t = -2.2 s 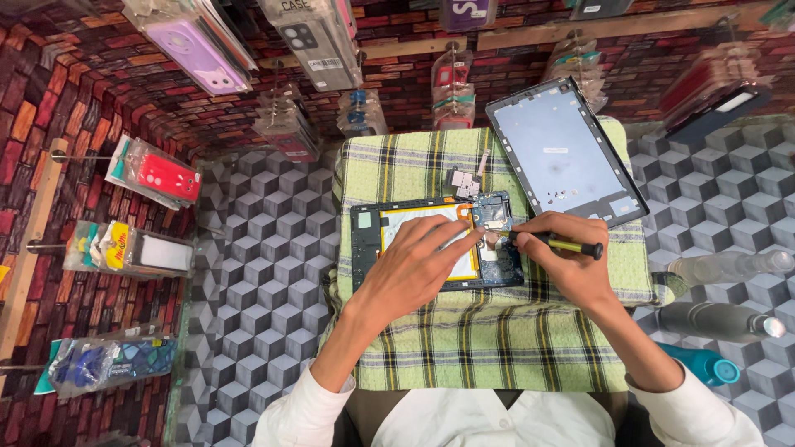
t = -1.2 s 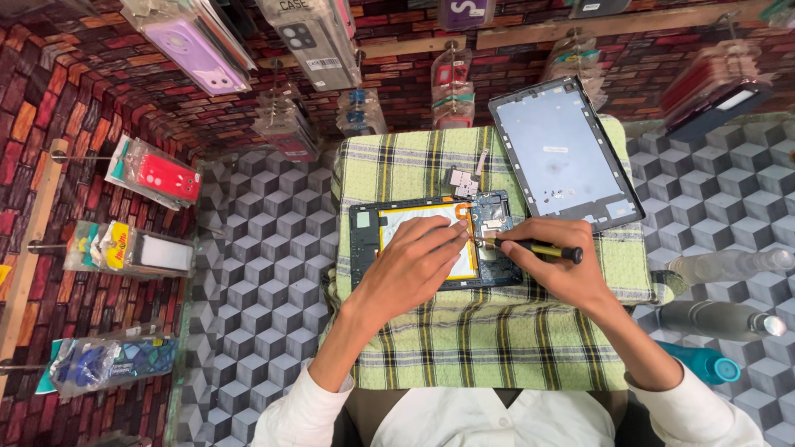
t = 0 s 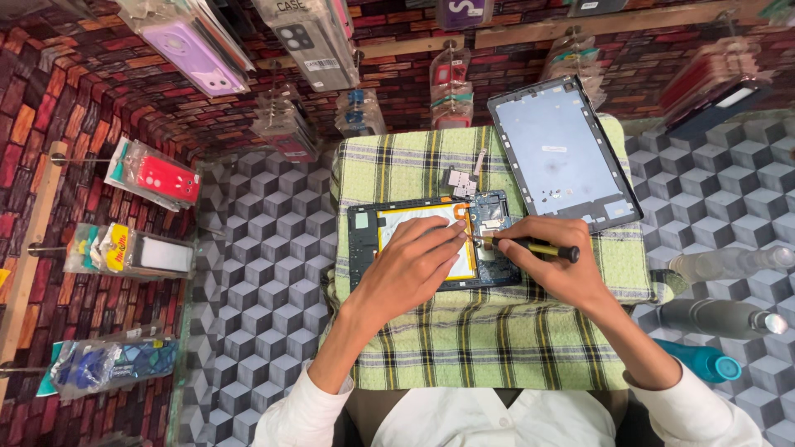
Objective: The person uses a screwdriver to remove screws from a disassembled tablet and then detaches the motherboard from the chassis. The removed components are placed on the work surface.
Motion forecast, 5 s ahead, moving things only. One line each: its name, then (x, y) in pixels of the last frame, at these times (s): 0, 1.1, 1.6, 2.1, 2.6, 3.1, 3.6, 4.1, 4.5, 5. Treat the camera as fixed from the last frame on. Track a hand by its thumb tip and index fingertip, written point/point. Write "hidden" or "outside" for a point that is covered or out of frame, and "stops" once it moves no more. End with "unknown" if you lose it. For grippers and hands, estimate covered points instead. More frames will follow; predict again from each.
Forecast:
black and green screwdriver: (533, 247) (533, 247) (532, 248) (566, 239) (561, 235) (580, 282) (569, 293) (544, 341) (565, 326) (535, 319)
right hand: (505, 243)/(503, 236) (505, 246)/(503, 239) (504, 242)/(503, 238) (534, 226)/(532, 218) (519, 250)/(522, 236) (544, 285)/(545, 273) (538, 290)/(540, 285) (531, 314)/(523, 300) (534, 301)/(534, 289) (532, 314)/(518, 295)

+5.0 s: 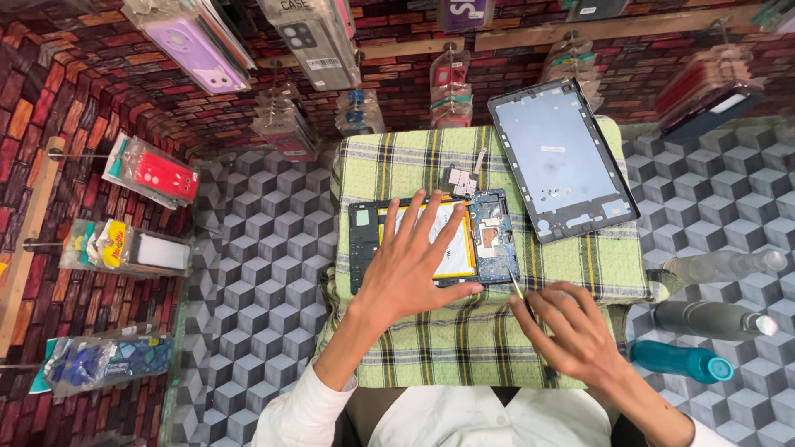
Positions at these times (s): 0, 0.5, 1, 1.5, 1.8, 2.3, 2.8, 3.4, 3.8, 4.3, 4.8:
black and green screwdriver: (537, 319) (557, 288) (539, 283) (557, 275) (557, 270) (550, 317) (545, 324) (566, 278) (535, 241) (525, 248) (518, 259)
right hand: (533, 314)/(519, 295) (536, 272)/(542, 260) (524, 269)/(525, 258) (529, 260)/(528, 243) (540, 254)/(536, 233) (527, 306)/(520, 290) (523, 314)/(517, 296) (541, 274)/(541, 253) (518, 235)/(519, 218) (518, 240)/(514, 222) (510, 247)/(503, 222)

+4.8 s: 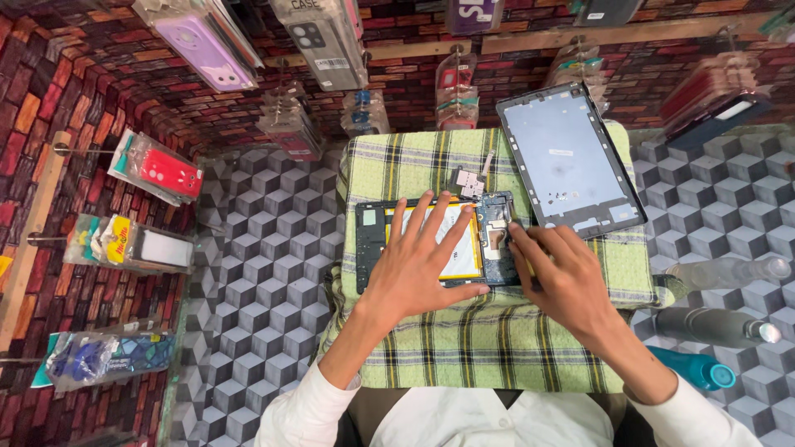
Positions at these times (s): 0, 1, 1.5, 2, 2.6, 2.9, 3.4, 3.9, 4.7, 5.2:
black and green screwdriver: (524, 261) (573, 319) (586, 293) (574, 321) (575, 324) (572, 273) (570, 276) stops
right hand: (516, 248)/(510, 224) (554, 315)/(554, 294) (566, 284)/(565, 277) (548, 306)/(551, 297) (553, 298)/(555, 287) (550, 266)/(548, 254) (547, 268)/(545, 252) (550, 269)/(548, 253) (544, 268)/(542, 252) (544, 269)/(541, 252)

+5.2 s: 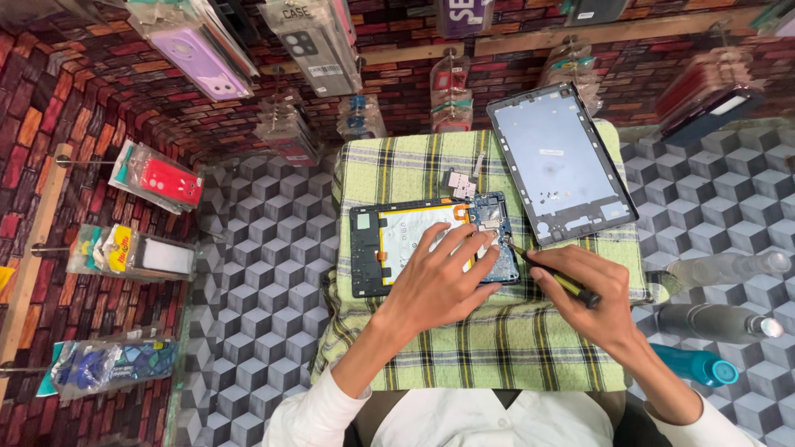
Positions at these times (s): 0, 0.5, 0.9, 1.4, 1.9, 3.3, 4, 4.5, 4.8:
black and green screwdriver: (559, 278) (565, 276) (569, 277) (562, 277) (559, 278) (548, 261) (514, 274) (540, 257) (560, 292)
blue tablet motherboard: (494, 237) (496, 235) (494, 237) (496, 239) (495, 239) (499, 243) (506, 232) (515, 232) (519, 247)
left hand: (496, 287)/(490, 253) (499, 291)/(492, 258) (498, 290)/(493, 258) (495, 281)/(494, 250) (495, 282)/(492, 249) (498, 280)/(496, 266) (475, 303)/(450, 203) (475, 298)/(442, 201) (473, 295)/(436, 202)
right hand: (538, 271)/(535, 255) (542, 269)/(539, 253) (545, 271)/(542, 255) (539, 273)/(537, 255) (538, 272)/(535, 254) (533, 285)/(525, 269) (513, 288)/(514, 287) (535, 276)/(539, 273) (542, 299)/(558, 304)

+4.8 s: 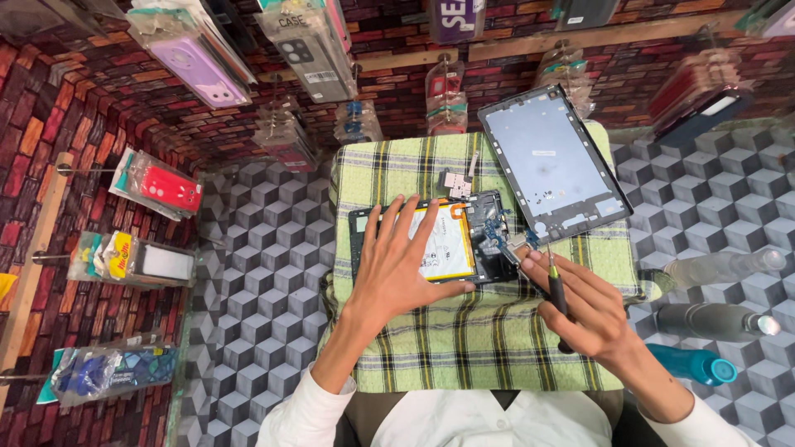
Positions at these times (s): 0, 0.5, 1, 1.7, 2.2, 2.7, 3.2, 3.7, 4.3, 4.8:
black and green screwdriver: (555, 288) (551, 298) (541, 266) (554, 246) (559, 249) (605, 229) (580, 238) (530, 262) (524, 260) (509, 252)
blue tablet motherboard: (514, 245) (498, 273) (500, 263) (489, 263) (490, 263) (486, 256) (481, 253) (481, 257) (474, 254) (475, 250)
open tablet chassis with battery: (432, 243) (423, 211) (421, 202) (422, 204) (422, 204) (422, 204) (422, 204) (424, 203) (426, 194) (427, 192)
small metal shield plate: (456, 184) (445, 155) (445, 138) stops
left hand: (470, 293)/(433, 202) (463, 256)/(422, 168) (469, 260)/(456, 200) (462, 288)/(457, 272) (464, 283)/(456, 270) (464, 280)/(452, 269) (456, 277)/(448, 250) (405, 253)/(394, 204) (404, 241)/(396, 197) (460, 271)/(454, 244)
right hand: (538, 295)/(554, 300) (534, 313)/(552, 314) (566, 293)/(550, 283) (557, 273)/(546, 261) (534, 272)/(541, 263) (571, 245)/(579, 242) (553, 262)/(555, 255) (527, 288)/(519, 273) (526, 289)/(515, 273) (524, 285)/(504, 264)

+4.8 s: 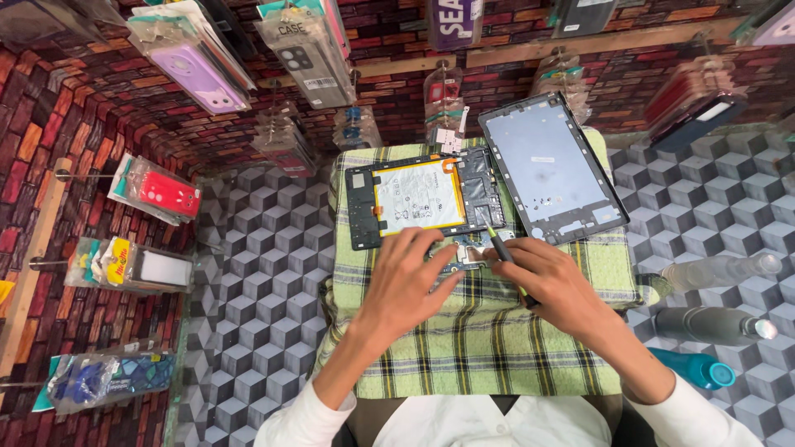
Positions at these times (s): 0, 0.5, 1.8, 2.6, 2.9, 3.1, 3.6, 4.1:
black and green screwdriver: (506, 256) (555, 240) (553, 234) (536, 219) (534, 228) (529, 244) (533, 237) (538, 228)
right hand: (521, 289)/(501, 268) (526, 258)/(526, 248) (537, 242)/(558, 199) (523, 229)/(559, 185) (517, 243)/(556, 203) (509, 259)/(542, 220) (516, 245)/(556, 211) (522, 240)/(564, 207)

